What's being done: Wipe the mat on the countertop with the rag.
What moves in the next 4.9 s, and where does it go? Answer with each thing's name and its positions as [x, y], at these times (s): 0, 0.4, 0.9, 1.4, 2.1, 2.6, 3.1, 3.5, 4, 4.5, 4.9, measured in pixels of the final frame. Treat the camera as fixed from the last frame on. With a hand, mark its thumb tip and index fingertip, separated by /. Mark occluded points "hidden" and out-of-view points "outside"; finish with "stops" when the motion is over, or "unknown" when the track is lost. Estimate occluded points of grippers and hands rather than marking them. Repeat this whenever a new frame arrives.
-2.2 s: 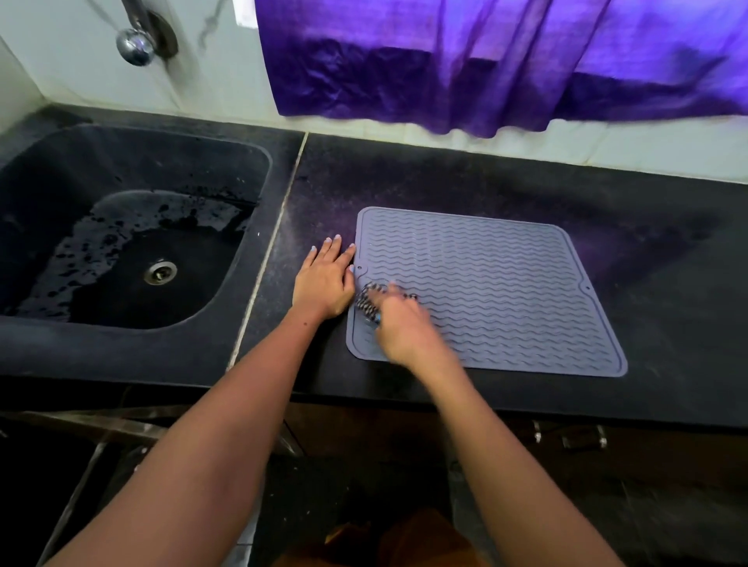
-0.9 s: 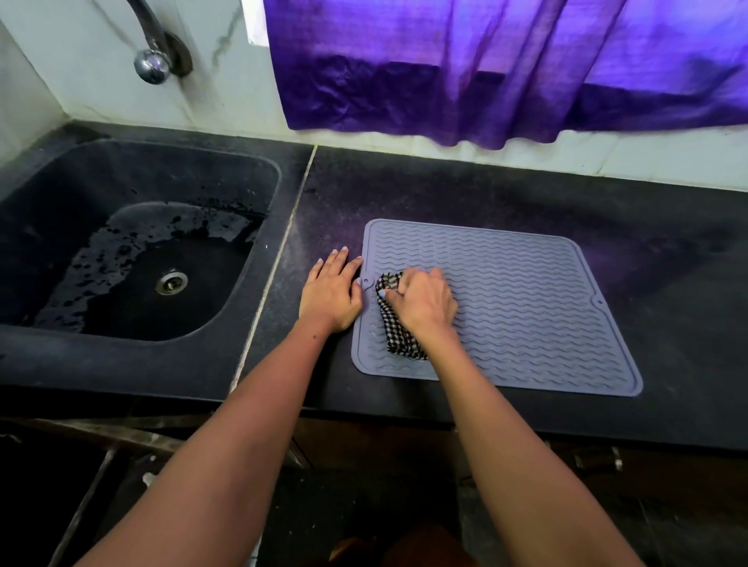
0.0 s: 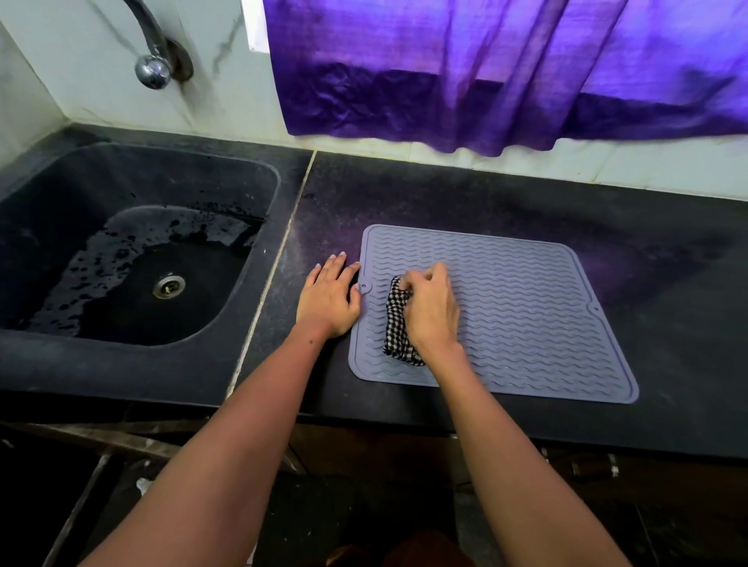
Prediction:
black and white checkered rag: [400, 320] [406, 319] [418, 309] [459, 290] [488, 280] [474, 297] [561, 275] [538, 292] [540, 300] [589, 280] [567, 299]
right hand: [416, 291]/[409, 277] [423, 285]/[424, 292] [369, 312]/[403, 289] [470, 284]/[464, 269] [491, 285]/[482, 265] [475, 334]/[473, 284] [562, 301]/[574, 268] [541, 313]/[539, 278] [532, 325]/[550, 289] [604, 293]/[611, 270] [575, 326]/[573, 286]

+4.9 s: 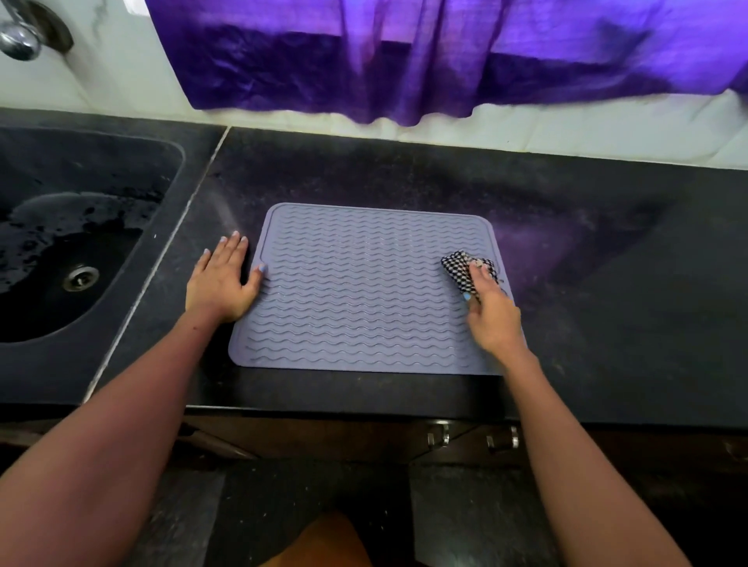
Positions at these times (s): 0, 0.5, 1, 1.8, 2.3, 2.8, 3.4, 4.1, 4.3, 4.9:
black and white checkered rag: [469, 272] [476, 275] [491, 255] [453, 216] [439, 233] [373, 233] [344, 205] [294, 214] [285, 235] [269, 246]
left hand: [260, 265]/[240, 239] [259, 264]/[248, 239] [257, 263]/[252, 236] [259, 264]/[254, 235] [260, 264]/[257, 235] [257, 263]/[257, 235] [251, 264]/[254, 233] stops
right hand: [475, 300]/[475, 259] [484, 301]/[493, 264] [492, 255]/[490, 238] [456, 236]/[469, 209] [439, 237]/[434, 219] [377, 260]/[379, 218] [346, 224]/[357, 198] [300, 234]/[307, 201] [288, 262]/[291, 216] [268, 269]/[275, 229]

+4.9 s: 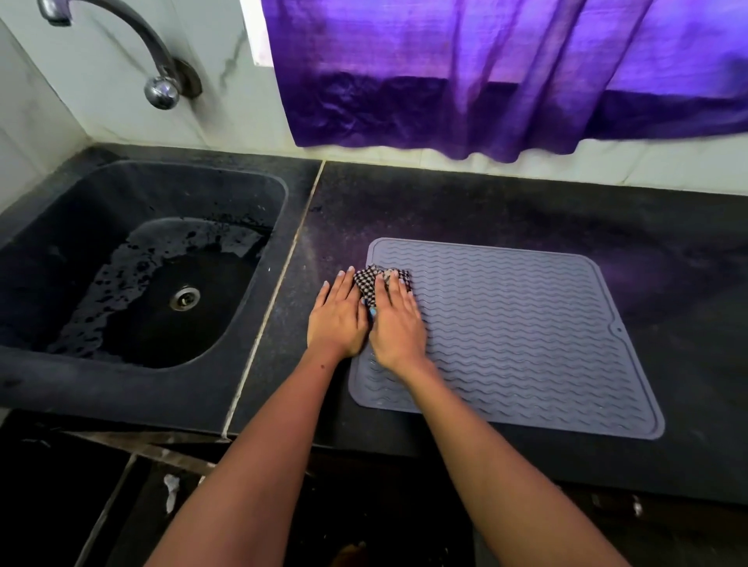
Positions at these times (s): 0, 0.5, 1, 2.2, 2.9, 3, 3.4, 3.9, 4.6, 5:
black and white checkered rag: [380, 285] [410, 255] [396, 292] [483, 315] [524, 315] [522, 313] [591, 291] [543, 312] [588, 328] [648, 319]
right hand: [379, 308]/[386, 268] [416, 271]/[422, 245] [403, 311]/[399, 277] [485, 341]/[494, 297] [515, 343]/[526, 297] [509, 340]/[526, 296] [591, 304]/[601, 280] [538, 334]/[544, 296] [580, 352]/[588, 315] [646, 345]/[660, 319]

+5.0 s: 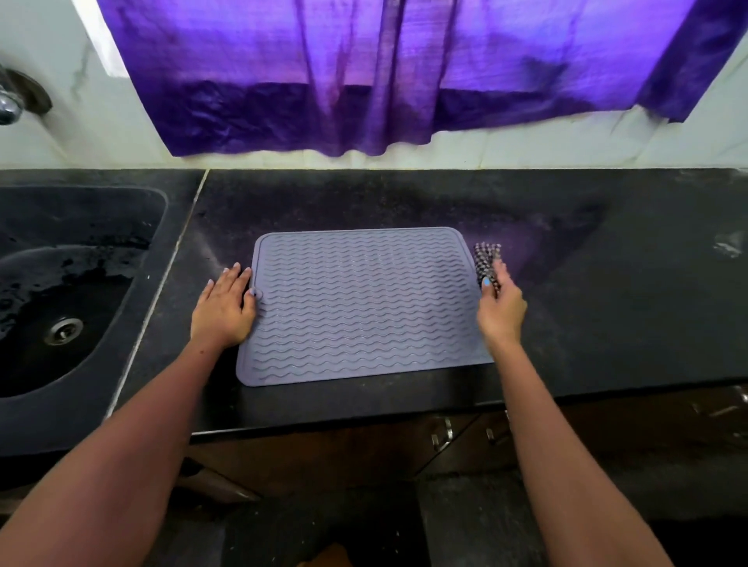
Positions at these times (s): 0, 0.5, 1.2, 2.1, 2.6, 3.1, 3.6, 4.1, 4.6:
black and white checkered rag: [487, 264] [469, 292] [431, 297] [352, 292] [312, 297] [296, 282] [279, 301] [260, 304] [280, 283]
left hand: [250, 291]/[244, 270] [258, 291]/[246, 266] [256, 292]/[232, 271] [247, 300]/[238, 276] [241, 300]/[237, 276] [241, 302]/[239, 274] [242, 302]/[238, 276] [237, 304]/[237, 274] [242, 288]/[241, 270]
right hand: [487, 285]/[497, 263] [466, 312]/[475, 284] [420, 323]/[432, 289] [348, 316]/[354, 281] [304, 325]/[317, 283] [298, 300]/[312, 278] [270, 318]/[282, 289] [247, 336]/[257, 295] [275, 302]/[285, 271]

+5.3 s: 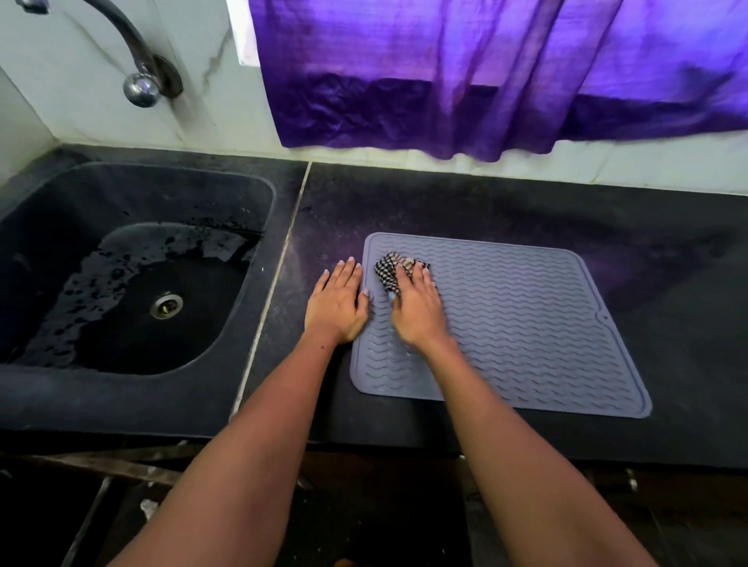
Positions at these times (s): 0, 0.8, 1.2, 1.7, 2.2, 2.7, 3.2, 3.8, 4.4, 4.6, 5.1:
black and white checkered rag: [399, 272] [398, 258] [471, 220] [457, 249] [493, 251] [547, 235] [568, 239] [559, 270] [578, 302] [625, 300] [600, 342]
left hand: [365, 290]/[357, 262] [367, 288]/[357, 261] [369, 289]/[358, 261] [371, 290]/[357, 264] [372, 290]/[357, 264] [372, 289]/[357, 265] [372, 289]/[357, 264] [372, 290]/[356, 265] [373, 291]/[356, 267] [372, 290]/[356, 264] [372, 303]/[354, 273]
right hand: [396, 291]/[403, 258] [391, 276]/[404, 243] [470, 230]/[479, 218] [462, 259]/[460, 241] [483, 275]/[492, 243] [536, 253]/[549, 228] [575, 243]/[574, 228] [565, 279]/[561, 261] [577, 321]/[579, 295] [617, 304]/[622, 290] [589, 364]/[599, 333]

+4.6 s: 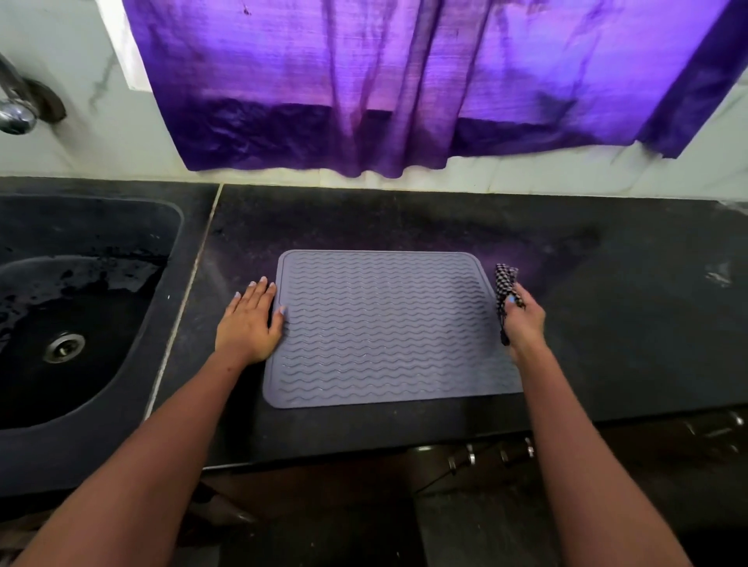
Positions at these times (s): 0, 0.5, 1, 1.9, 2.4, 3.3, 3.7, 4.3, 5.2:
black and white checkered rag: [506, 292] [491, 331] [425, 326] [389, 329] [346, 324] [310, 312] [293, 301] [352, 278] [375, 297]
left hand: [283, 307]/[268, 283] [285, 319]/[267, 291] [280, 326]/[267, 296] [278, 325]/[266, 298] [275, 322]/[266, 298] [270, 321]/[267, 295] [269, 322]/[265, 296] [270, 322]/[267, 296] [278, 324]/[267, 298]
right hand: [500, 297]/[504, 283] [482, 352]/[490, 324] [410, 349]/[425, 315] [377, 358]/[384, 321] [324, 353]/[342, 314] [307, 331]/[304, 303] [289, 321]/[293, 287] [358, 280]/[356, 266] [369, 315]/[379, 283]

